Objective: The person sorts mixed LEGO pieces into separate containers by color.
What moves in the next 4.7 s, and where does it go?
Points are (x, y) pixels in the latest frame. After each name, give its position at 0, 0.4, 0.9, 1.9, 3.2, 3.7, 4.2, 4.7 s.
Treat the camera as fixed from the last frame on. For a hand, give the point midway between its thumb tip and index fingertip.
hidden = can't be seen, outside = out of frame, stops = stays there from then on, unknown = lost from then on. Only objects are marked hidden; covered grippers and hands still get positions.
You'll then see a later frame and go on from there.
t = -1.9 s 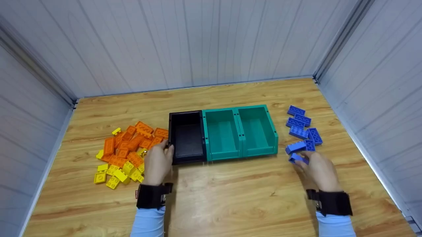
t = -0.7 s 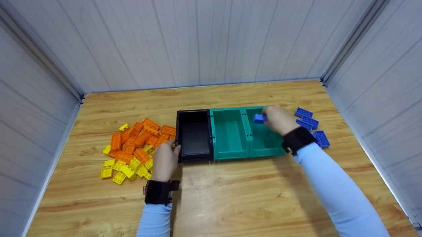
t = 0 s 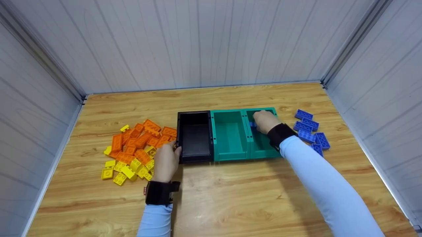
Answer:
blue LEGO brick: (302, 152) (302, 152) (302, 152) (303, 149) (255, 132) (255, 132) (259, 134) (259, 134)
right hand: (255, 122) (270, 114) (301, 141) (299, 149) (253, 129) (254, 128) (284, 128) (307, 147)

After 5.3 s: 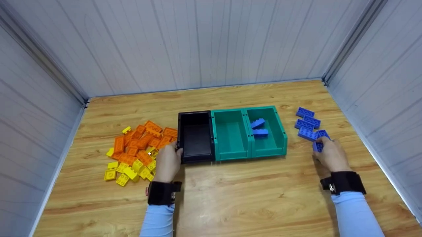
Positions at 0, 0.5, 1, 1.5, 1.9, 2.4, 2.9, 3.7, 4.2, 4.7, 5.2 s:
blue LEGO brick: (318, 147) (309, 132) (269, 134) (260, 140) stops
orange LEGO brick: (145, 141) (145, 141) (145, 141) (145, 141) (145, 141) (145, 141) (145, 141) hidden hidden (196, 120) (235, 127)
left hand: (178, 143) (177, 143) (177, 143) (178, 143) (177, 143) (178, 143) (177, 144) (142, 137) (141, 139) (189, 124) (230, 122)
right hand: (314, 146) (306, 131) (266, 133) (259, 138) (264, 130) (288, 131) (281, 131) stops

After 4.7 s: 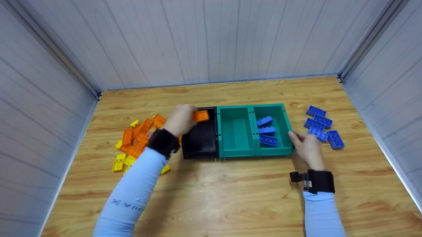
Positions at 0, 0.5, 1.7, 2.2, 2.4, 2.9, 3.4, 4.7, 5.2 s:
orange LEGO brick: (200, 116) (241, 124) (237, 137) stops
orange LEGO brick: (159, 120) (159, 120) (159, 120) (162, 121) (162, 120) (166, 121) (211, 105) (239, 129) (239, 129)
left hand: (193, 121) (235, 120) (175, 109) (161, 119) (160, 119) (158, 122) (207, 107) (211, 105) (162, 123)

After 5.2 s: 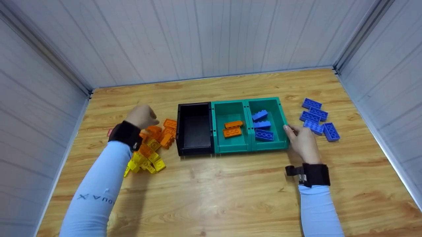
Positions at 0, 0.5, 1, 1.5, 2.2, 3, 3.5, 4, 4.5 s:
orange LEGO brick: (166, 139) (167, 136) (164, 124) (228, 126) (238, 138) stops
long yellow LEGO brick: hidden hidden hidden (131, 165) (131, 165) hidden hidden (139, 165) (149, 139)
left hand: (155, 120) (167, 139) (164, 125) (224, 127) (232, 135) (144, 146) (144, 156) (142, 163) (158, 138)

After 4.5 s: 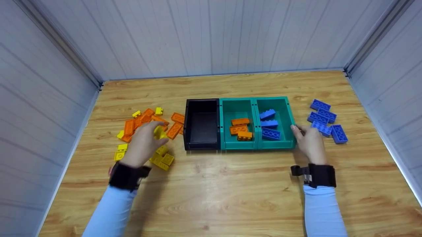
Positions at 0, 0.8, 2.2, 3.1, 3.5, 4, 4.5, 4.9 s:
long yellow LEGO brick: (158, 132) (213, 123) (211, 119) stops
small yellow LEGO brick: (161, 151) hidden (163, 150) (200, 127) (212, 136) stops
left hand: (166, 131) (210, 115) (164, 149) (202, 126) (212, 132) (181, 137) (173, 162) (174, 156)

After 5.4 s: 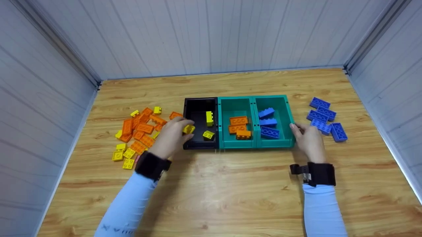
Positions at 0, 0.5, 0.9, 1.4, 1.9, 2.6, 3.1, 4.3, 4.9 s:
small yellow LEGO brick: (189, 129) (202, 126) (199, 130) stops
small yellow LEGO brick: (146, 155) (146, 155) (146, 154) (146, 154) (146, 154) (163, 132) (200, 116) stops
orange LEGO brick: (158, 120) (158, 120) (158, 120) (158, 120) (158, 120) (158, 120) (158, 120) (161, 120) (185, 103)
left hand: (192, 128) (201, 126) (200, 126) (160, 143) (149, 155) (168, 132) (200, 115) (161, 119) (189, 104)

